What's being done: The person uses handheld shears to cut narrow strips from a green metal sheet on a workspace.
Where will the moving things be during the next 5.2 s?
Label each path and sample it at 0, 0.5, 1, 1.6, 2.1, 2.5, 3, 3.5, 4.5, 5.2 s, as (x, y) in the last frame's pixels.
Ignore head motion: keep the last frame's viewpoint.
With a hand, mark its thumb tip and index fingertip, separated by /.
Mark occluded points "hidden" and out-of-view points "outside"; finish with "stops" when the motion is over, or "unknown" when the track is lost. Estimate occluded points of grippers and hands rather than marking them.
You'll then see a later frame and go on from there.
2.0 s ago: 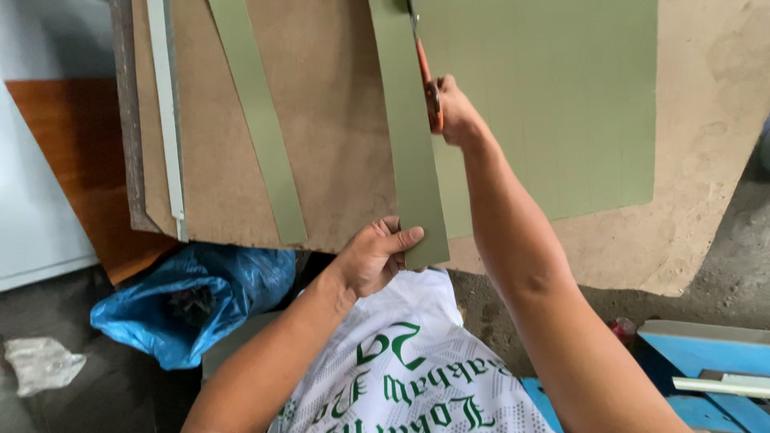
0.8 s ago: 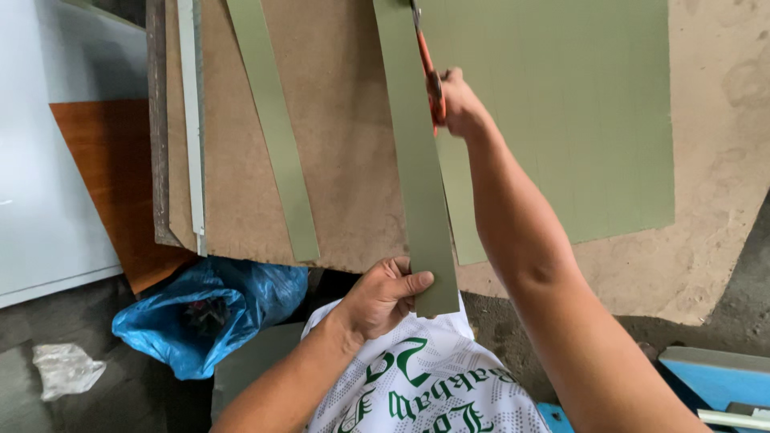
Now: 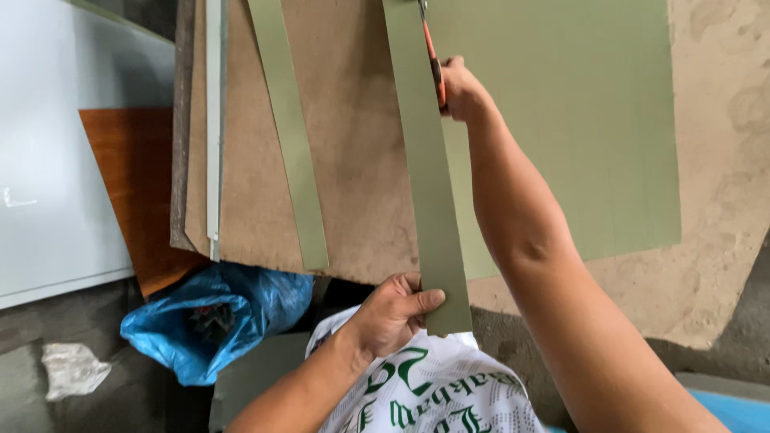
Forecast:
orange-handled metal shears: (432, 51) (436, 65) (420, 188) (432, 187) (427, 192) (499, 266) (519, 289) (492, 328) (484, 306) (484, 303)
large green metal sheet: (556, 114) (556, 114) (556, 114) (556, 114) (556, 114) (541, 128) (526, 137) (539, 195) (552, 208) (549, 202)
narrow green metal strip: (426, 150) (400, 133) (262, 136) (295, 115) (345, 251) stops
left hand: (438, 293)/(448, 297) (411, 278)/(421, 277) (330, 251)/(336, 244) (335, 232)/(331, 230) (344, 239)/(319, 226) (463, 241)/(453, 248) (462, 233)/(457, 231) (455, 232)/(453, 233) (462, 235)/(457, 240) (461, 235)/(456, 239)
right hand: (421, 72)/(442, 69) (431, 97)/(437, 93) (417, 228)/(428, 217) (426, 226)/(445, 217) (421, 232)/(437, 221) (479, 304)/(490, 292) (500, 330)/(510, 314) (490, 372)/(486, 353) (477, 348)/(479, 339) (474, 340)/(478, 334)

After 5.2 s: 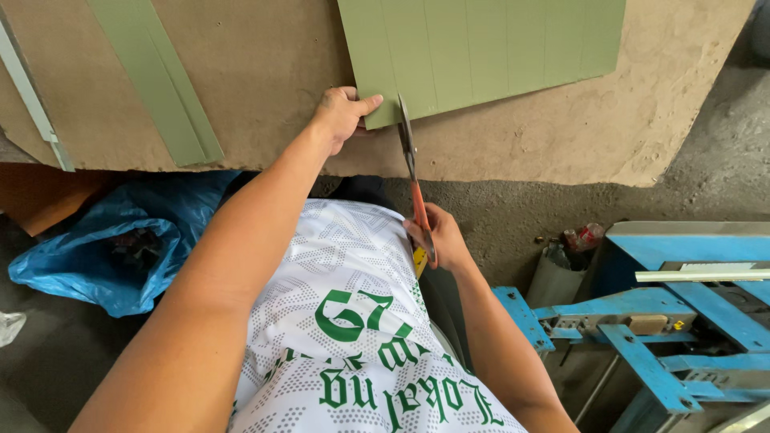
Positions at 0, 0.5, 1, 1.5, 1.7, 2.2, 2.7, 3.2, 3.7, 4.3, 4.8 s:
orange-handled metal shears: (415, 180) (413, 168) (410, 168) (408, 147) (409, 149) (405, 136) (404, 122) (403, 125) (403, 111) (401, 115) (401, 93)
large green metal sheet: (479, 29) (479, 31) (474, 30) (475, 29) (474, 27) (469, 20) (467, 27) (467, 29) (466, 24) stops
left hand: (379, 96)/(376, 104) (381, 99)/(378, 106) (379, 101)/(378, 107) (379, 105)/(378, 110) (380, 107)/(380, 111) (378, 108)/(379, 112) (377, 105)/(381, 110) (376, 108)/(380, 112) (379, 111)/(383, 115) (379, 112)/(385, 117) (382, 115)/(388, 122)
right hand: (405, 222)/(411, 217) (409, 214)/(408, 204) (401, 213)/(409, 210) (404, 202)/(407, 195) (407, 202)/(406, 195) (400, 187)/(417, 177) (401, 181)/(411, 165) (400, 180)/(408, 167) (394, 162)/(408, 152) (394, 165)/(411, 156) (396, 149)/(407, 141)

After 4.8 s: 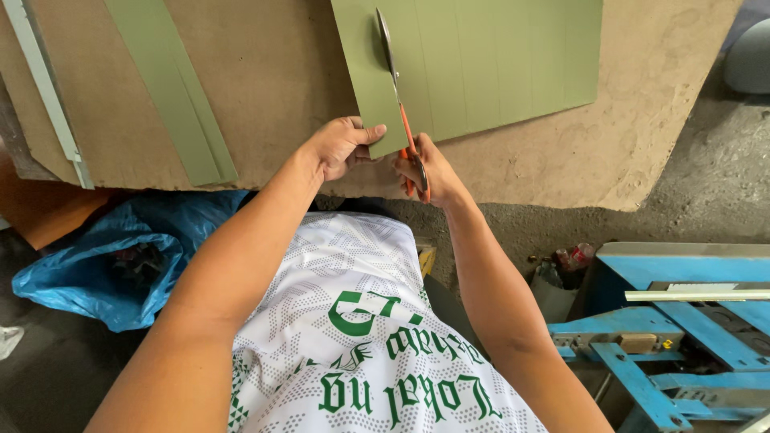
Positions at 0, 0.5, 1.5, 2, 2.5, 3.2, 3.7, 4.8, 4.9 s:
orange-handled metal shears: (401, 106) (402, 107) (401, 96) (400, 90) (403, 81) (399, 61) (402, 70) (392, 30) (392, 28)
large green metal sheet: (467, 42) (467, 38) (468, 18) (475, 16) (474, 6) (477, 4) (476, 3) (502, 2) (502, 2)
left hand: (381, 127)/(386, 133) (372, 124)/(380, 132) (367, 117)/(381, 82) (365, 113)/(382, 78) (368, 114)/(382, 76) (372, 117)/(383, 77) (369, 114)/(384, 77) (350, 119)/(385, 77) (342, 121)/(385, 78)
right hand: (394, 160)/(404, 152) (395, 163)/(402, 150) (403, 161)/(411, 143) (404, 155)/(410, 147) (403, 129)/(412, 118) (398, 120)/(411, 100) (404, 127)/(412, 102) (402, 89)/(403, 62) (404, 95)/(404, 65)

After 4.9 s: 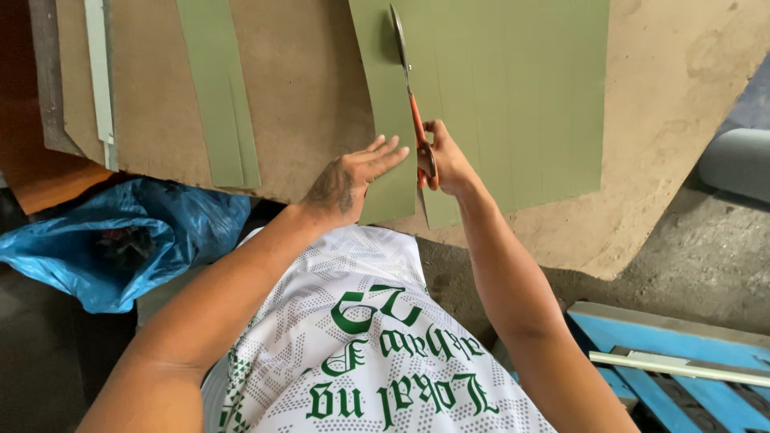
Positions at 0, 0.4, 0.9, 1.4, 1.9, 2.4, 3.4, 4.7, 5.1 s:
orange-handled metal shears: (413, 97) (413, 95) (411, 86) (414, 69) (413, 51) (416, 63) (409, 33) (410, 33) (402, 146)
left hand: (360, 181)/(404, 148) (371, 184)/(409, 153) (378, 183)/(405, 148) (384, 188)/(410, 156) (393, 203)/(414, 166) (390, 205)/(410, 162) (395, 222)/(412, 178) (380, 215)/(389, 169) (279, 204)/(297, 181)
right hand: (418, 156)/(420, 129) (418, 144)/(426, 126) (413, 143)/(422, 125) (417, 120)/(425, 105) (412, 107)/(427, 91) (416, 111)/(428, 99) (412, 77)/(421, 68) (409, 79)/(418, 74) (398, 184)/(415, 173)

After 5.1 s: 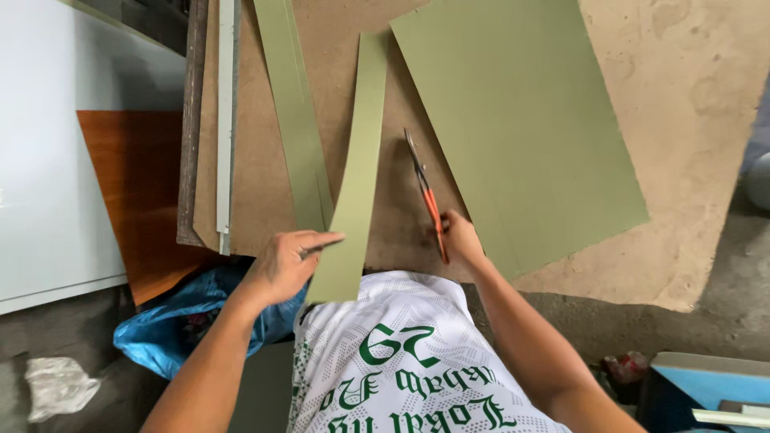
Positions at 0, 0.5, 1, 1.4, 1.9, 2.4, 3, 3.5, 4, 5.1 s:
orange-handled metal shears: (427, 195) (433, 200) (436, 193) (439, 190) (430, 192) (485, 217) (525, 238) (506, 260) (482, 253) (470, 239)
large green metal sheet: (517, 125) (517, 125) (517, 125) (517, 125) (517, 125) (517, 125) (489, 102) (480, 100) (492, 122) (496, 131)
narrow green metal strip: (361, 162) (295, 119) (214, 49) (222, 44) (262, 62) (290, 165) stops
left hand: (325, 255)/(340, 234) (330, 213)/(305, 195) (331, 190)/(301, 164) (336, 181)/(294, 158) (350, 187)/(310, 157) (359, 175)/(334, 162) (463, 200)/(459, 203) (431, 174)/(429, 178) (437, 168)/(437, 172) (438, 178)/(436, 179)
right hand: (426, 230)/(440, 218) (433, 236)/(446, 226) (439, 232)/(453, 220) (440, 229)/(454, 218) (431, 228)/(444, 217) (486, 260)/(494, 240) (502, 276)/(510, 272) (494, 292)/(508, 274) (483, 291)/(483, 281) (472, 278)/(475, 267)

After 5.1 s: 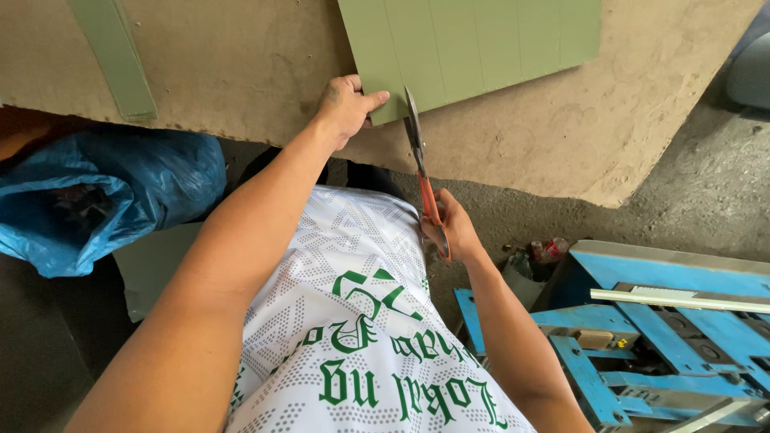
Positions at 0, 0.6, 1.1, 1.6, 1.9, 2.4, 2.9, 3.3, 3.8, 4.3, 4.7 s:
orange-handled metal shears: (423, 174) (421, 167) (417, 154) (416, 151) (413, 137) (415, 142) (410, 127) (411, 129) (409, 113) stops
large green metal sheet: (467, 26) (459, 24) (460, 20) (454, 15) stops
left hand: (386, 93)/(384, 93) (383, 93)/(382, 93) (382, 92)/(383, 91) (379, 95)/(380, 93) (381, 95)/(379, 96) (382, 98)/(381, 100) (383, 106)/(388, 107) (384, 109)/(388, 109) (386, 115)/(392, 118) stops
right hand: (422, 221)/(427, 208) (413, 210)/(426, 200) (416, 204)/(424, 191) (408, 196)/(422, 188) (411, 191)/(419, 179) (409, 190)/(421, 180) (410, 182)/(418, 168) (407, 180)/(419, 170) (407, 170)/(418, 154) stops

